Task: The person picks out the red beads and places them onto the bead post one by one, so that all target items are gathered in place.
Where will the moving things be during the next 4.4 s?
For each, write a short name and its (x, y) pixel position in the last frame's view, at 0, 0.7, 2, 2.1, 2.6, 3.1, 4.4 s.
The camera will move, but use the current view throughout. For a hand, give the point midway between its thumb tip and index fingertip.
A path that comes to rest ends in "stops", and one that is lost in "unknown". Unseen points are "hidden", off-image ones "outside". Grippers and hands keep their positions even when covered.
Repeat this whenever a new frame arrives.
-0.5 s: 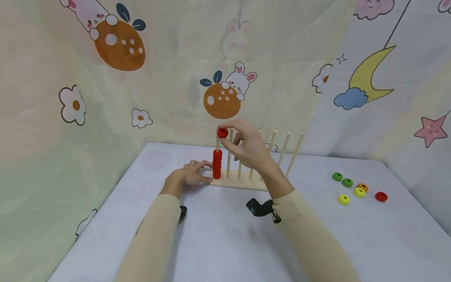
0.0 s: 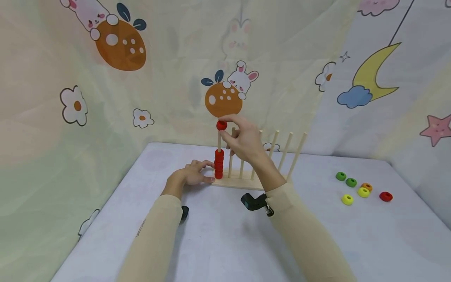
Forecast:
red bead: (221, 125) (219, 147) stops
right hand: (220, 127) (219, 125) (247, 137) (249, 140) (265, 150) (280, 160) (329, 174)

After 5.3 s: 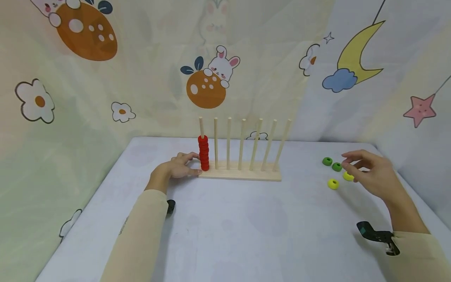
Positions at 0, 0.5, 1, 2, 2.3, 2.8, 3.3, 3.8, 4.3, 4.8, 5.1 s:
red bead: (370, 179) (370, 179) (370, 179) (370, 179) (369, 179) (368, 183) (364, 176) (352, 163) (332, 151) (320, 145) (310, 145)
right hand: (348, 161) (357, 167) (369, 171) (371, 181) (370, 184) (370, 187) (364, 174) (353, 160) (333, 150) (317, 145) (307, 145)

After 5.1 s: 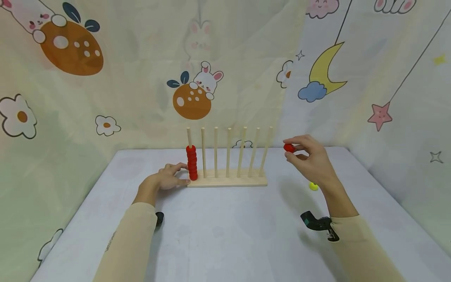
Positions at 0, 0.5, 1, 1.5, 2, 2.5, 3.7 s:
red bead: (289, 147) (269, 147) (246, 145) (226, 146) (209, 139) (193, 131) (190, 143)
right hand: (287, 149) (266, 150) (243, 148) (224, 149) (209, 142) (193, 133) (192, 131)

